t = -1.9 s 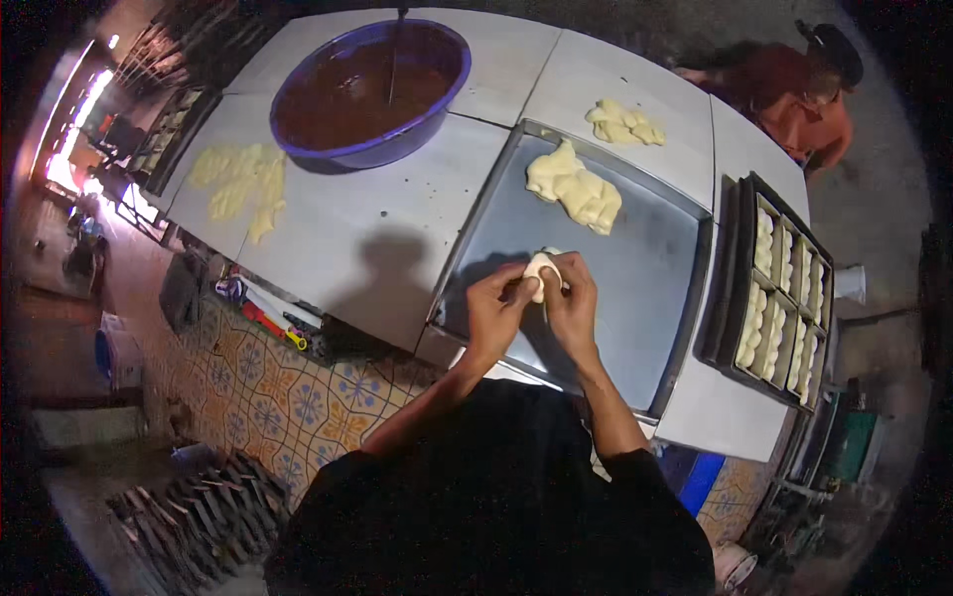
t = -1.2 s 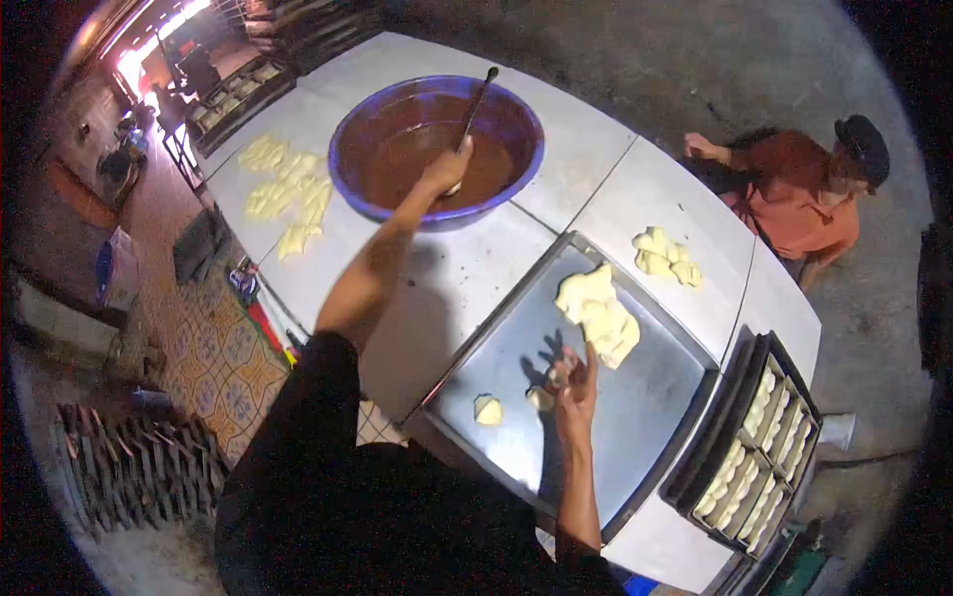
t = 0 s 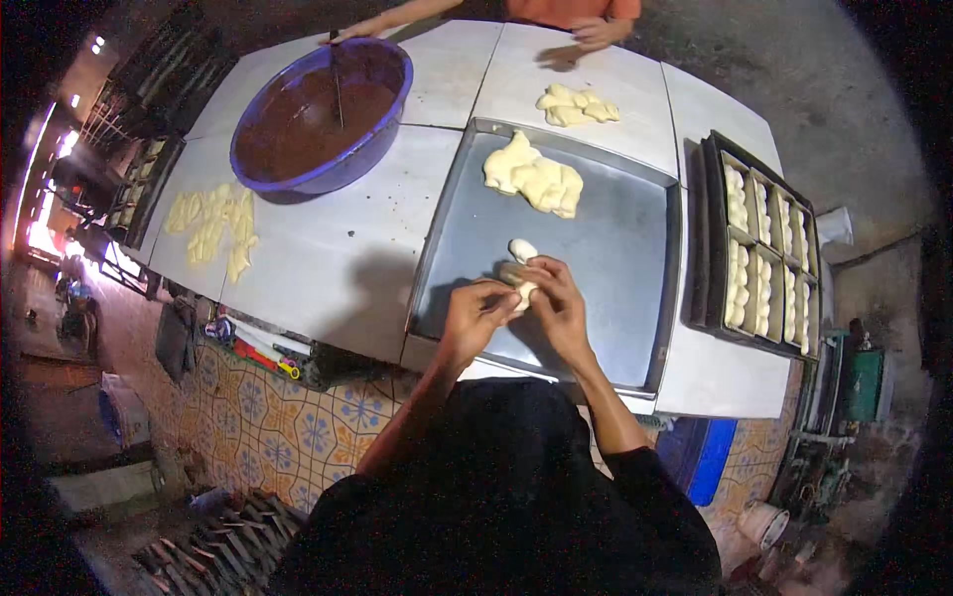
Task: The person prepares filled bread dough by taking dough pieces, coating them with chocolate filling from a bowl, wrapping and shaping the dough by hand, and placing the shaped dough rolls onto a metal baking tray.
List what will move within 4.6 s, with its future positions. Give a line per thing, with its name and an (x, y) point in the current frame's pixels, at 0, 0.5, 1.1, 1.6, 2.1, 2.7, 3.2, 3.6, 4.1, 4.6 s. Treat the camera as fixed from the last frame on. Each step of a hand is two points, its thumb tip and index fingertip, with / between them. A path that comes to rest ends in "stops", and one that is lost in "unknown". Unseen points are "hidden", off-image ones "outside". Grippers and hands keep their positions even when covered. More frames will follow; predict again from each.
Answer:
small dough piece: (520, 292) (527, 285) (535, 278) stops
large dough lump: (533, 176) (533, 176) (533, 176) (532, 172) (537, 178) (528, 172) (525, 163) (520, 170) (515, 169) (522, 165)
small dough piece: hidden hidden hidden (587, 242) (684, 333) (618, 301) stops
small dough piece: hidden hidden hidden hidden hidden (567, 219) (628, 258) stops
small dough piece: hidden hidden hidden hidden hidden hidden hidden hidden (662, 231) (617, 219)
small dough piece: hidden hidden hidden hidden hidden hidden (601, 261) (549, 236) (458, 191) (458, 191)
left hand: (516, 293)/(519, 289) (524, 317)/(520, 282) (521, 274)/(528, 235) (511, 268)/(502, 237) (559, 294)/(566, 265) (553, 235)/(551, 192) (592, 272)/(600, 248) (550, 258)/(546, 214) (501, 214)/(497, 185) (510, 202)/(505, 162)
right hand: (523, 295)/(525, 272) (528, 317)/(519, 291) (547, 289)/(553, 247) (576, 243)/(583, 234) (708, 336)/(682, 310) (565, 228)/(563, 205) (657, 259)/(661, 245) (552, 195)/(546, 169) (666, 211)/(648, 195) (522, 227)/(522, 209)

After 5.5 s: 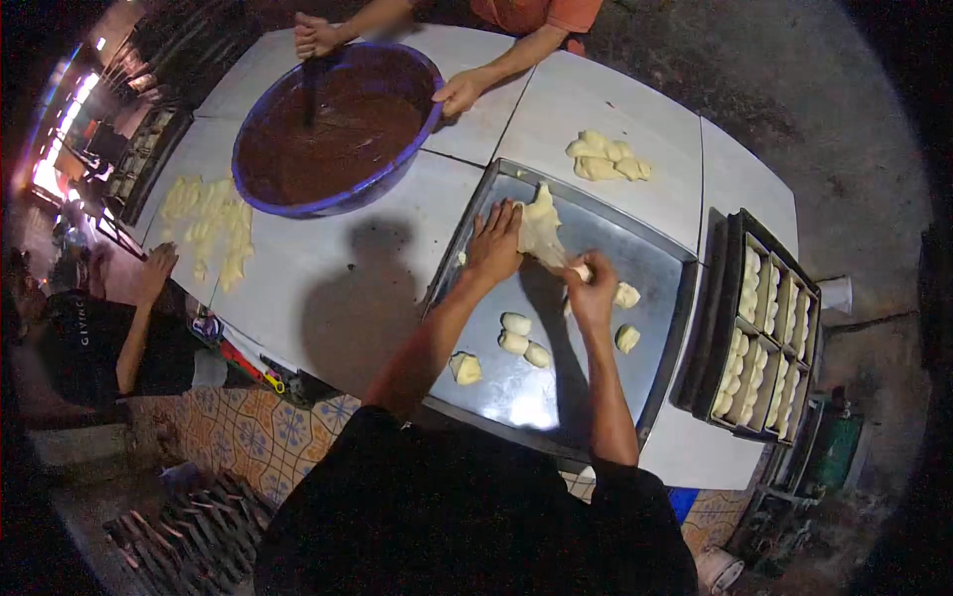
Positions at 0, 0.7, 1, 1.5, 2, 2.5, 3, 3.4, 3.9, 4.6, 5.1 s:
large dough lump: (539, 226) (531, 232) (542, 232) (526, 236) (510, 222) (488, 262) (425, 289) (515, 313) (515, 303) (499, 318) (491, 327)
small dough piece: (581, 273) (642, 272) stops
small dough piece: hidden hidden (611, 223) (584, 236) (594, 244) stops
small dough piece: hidden hidden hidden hidden (611, 291) (566, 256) (523, 225) stops
left hand: (512, 247)/(512, 204) (526, 245)/(516, 197) (525, 245)/(516, 201) (511, 248)/(515, 208) (493, 230)/(495, 206) (464, 245)/(482, 235) (404, 275)/(409, 256) (502, 305)/(490, 270) (412, 268)/(512, 266) (382, 136)/(399, 170) (504, 338)/(509, 313)
right hand: (567, 268)/(575, 261) (550, 222)/(556, 210) (601, 215)/(608, 210) (571, 241)/(582, 223) (615, 269)/(598, 256) (522, 263)/(517, 250) (571, 223)/(567, 218) (520, 306)/(524, 288) (516, 324)/(522, 252) (502, 283)/(509, 254) (506, 346)/(504, 321)

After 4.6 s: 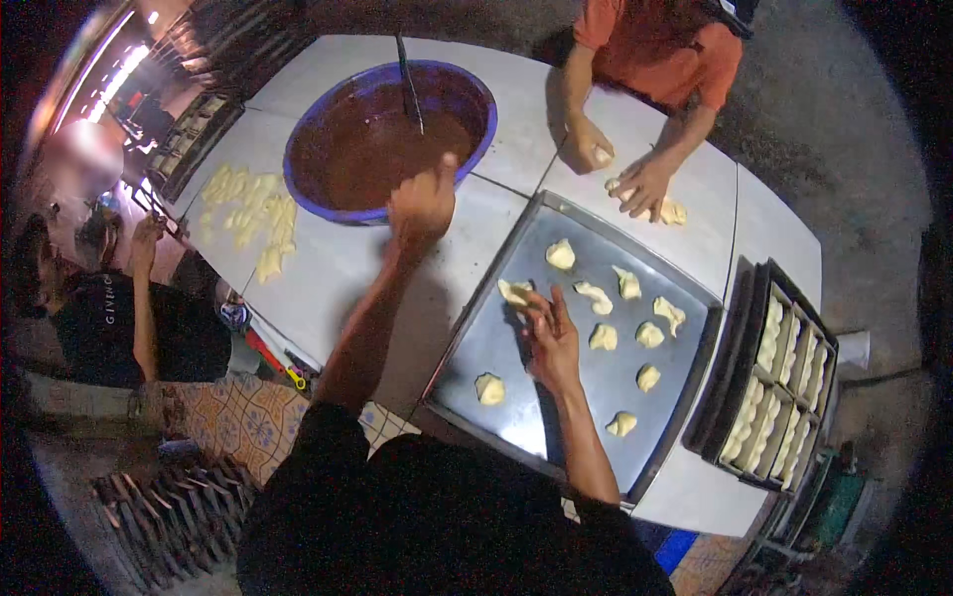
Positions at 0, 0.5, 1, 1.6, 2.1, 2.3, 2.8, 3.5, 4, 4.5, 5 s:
large dough lump: (534, 340) (521, 346) (537, 404) (561, 368) hidden hidden hidden hidden hidden hidden (568, 371)
small dough piece: (603, 337) (603, 337) (603, 337) (603, 337) (553, 345) (541, 360) (554, 298) (535, 284) (555, 375) (551, 405) (580, 391)
left hand: (434, 155)/(445, 190) (532, 365)/(539, 341) (537, 406)/(530, 357) (541, 366)/(559, 319) (530, 356)/(536, 334) (536, 360)/(540, 347) (442, 247)/(544, 259) (481, 208)/(530, 248) (550, 380)/(556, 367) (555, 417)/(565, 376) (509, 361)/(515, 353)
right hand: (536, 313)/(544, 284) (532, 374)/(534, 349) (550, 395)/(553, 378) (568, 379)/(572, 353) (553, 358)/(558, 331) (543, 358)/(542, 341) (573, 376)/(564, 303) (562, 318)/(552, 302) (566, 382)/(571, 368) (562, 408)/(559, 386) (613, 380)/(636, 355)

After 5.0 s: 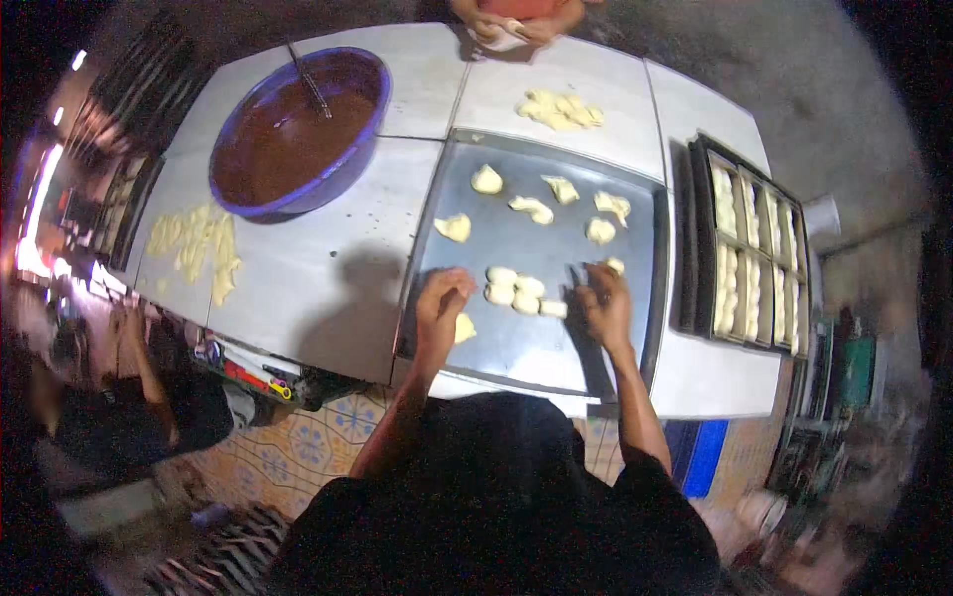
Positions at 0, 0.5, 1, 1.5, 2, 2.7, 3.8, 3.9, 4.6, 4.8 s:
small dough piece: (603, 326) (603, 326) (603, 326) (603, 326) (603, 326) (603, 326) (530, 293) (512, 287) (383, 124) (322, 175)
small dough piece: (615, 267) (522, 278) (501, 236) (344, 150) (488, 254) (527, 342) hidden hidden hidden hidden
left hand: (469, 292)/(473, 282) (521, 287)/(518, 267) (413, 220)/(479, 217) (333, 114)/(344, 154) (473, 249)/(490, 248) (520, 331)/(508, 278) (526, 303)/(522, 281) (512, 293)/(504, 277) (377, 119)/(385, 136) (340, 117)/(339, 141)
right hand: (582, 289)/(596, 258) (531, 277)/(524, 263) (509, 272)/(502, 219) (503, 270)/(516, 221) (499, 281)/(503, 258) (539, 326)/(535, 304) (537, 297)/(532, 277) (519, 277)/(511, 267) (528, 282)/(530, 224) (517, 276)/(514, 239)

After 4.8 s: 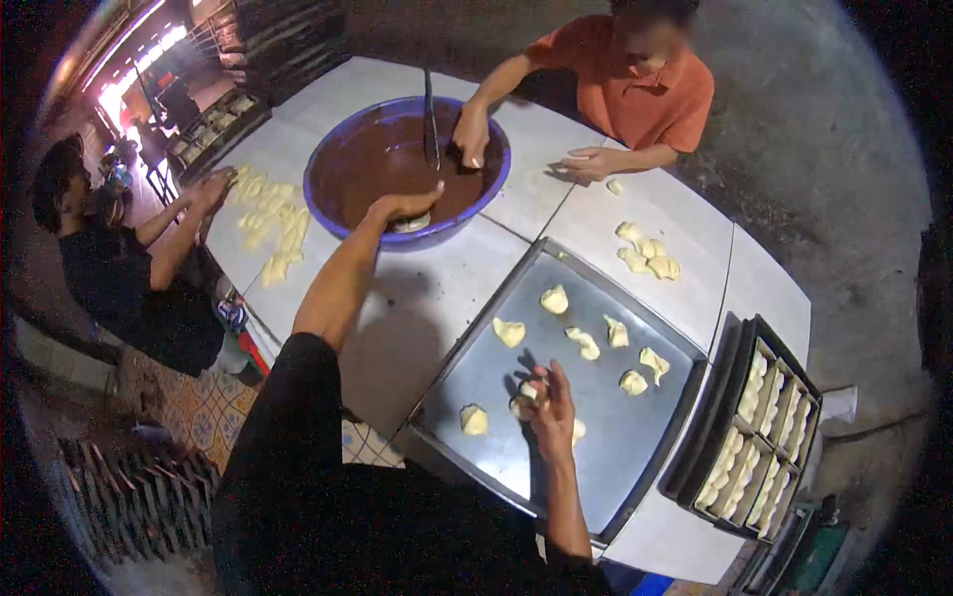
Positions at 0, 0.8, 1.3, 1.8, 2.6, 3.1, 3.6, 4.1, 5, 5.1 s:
small dough piece: (412, 222) (527, 401) (546, 448) (560, 479) (619, 436) stops
small dough piece: (633, 381) (633, 381) (633, 381) (633, 381) (633, 381) (573, 375) (530, 397) (411, 182) (539, 407) (554, 428)
left hand: (450, 175)/(439, 193) (525, 382)/(534, 379) (539, 429)/(540, 414) (555, 483)/(573, 431) (492, 401)/(497, 408) (519, 386)/(527, 373) (516, 378)/(534, 374) (420, 164)/(419, 178) (534, 417)/(544, 387) (539, 425)/(548, 406)
right hand: (548, 400)/(559, 362) (526, 419)/(533, 397) (547, 440)/(546, 430) (557, 470)/(569, 440) (604, 452)/(621, 423) (566, 381)/(578, 359) (522, 386)/(523, 359) (525, 388)/(555, 331) (543, 417)/(550, 400) (562, 423)/(567, 411)

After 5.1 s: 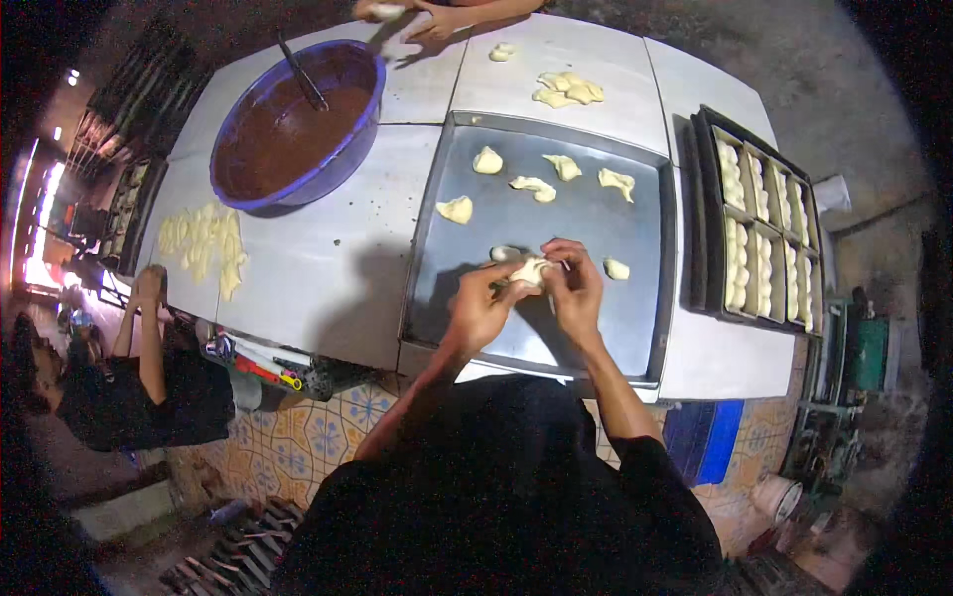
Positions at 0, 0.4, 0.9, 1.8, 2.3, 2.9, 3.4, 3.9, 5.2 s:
small dough piece: (532, 271) (550, 309) (621, 254) (603, 218) stops
small dough piece: (462, 311) (462, 311) (463, 308) (465, 302) (492, 267) (349, 154) (477, 220) (528, 247) (606, 273)
left hand: (522, 283)/(522, 261) (547, 301)/(539, 279) (498, 276)/(500, 259) (429, 286)/(429, 279) (488, 274)/(493, 263) (346, 97)/(354, 125) (425, 192)/(465, 200) (467, 215)/(512, 222) (564, 287)/(558, 257)
right hand: (543, 269)/(541, 255) (556, 294)/(565, 265) (615, 261)/(617, 234) (467, 324)/(454, 304) (491, 257)/(484, 231) (506, 254)/(518, 203) (503, 227)/(496, 225) (564, 244)/(534, 246) (600, 281)/(618, 237)

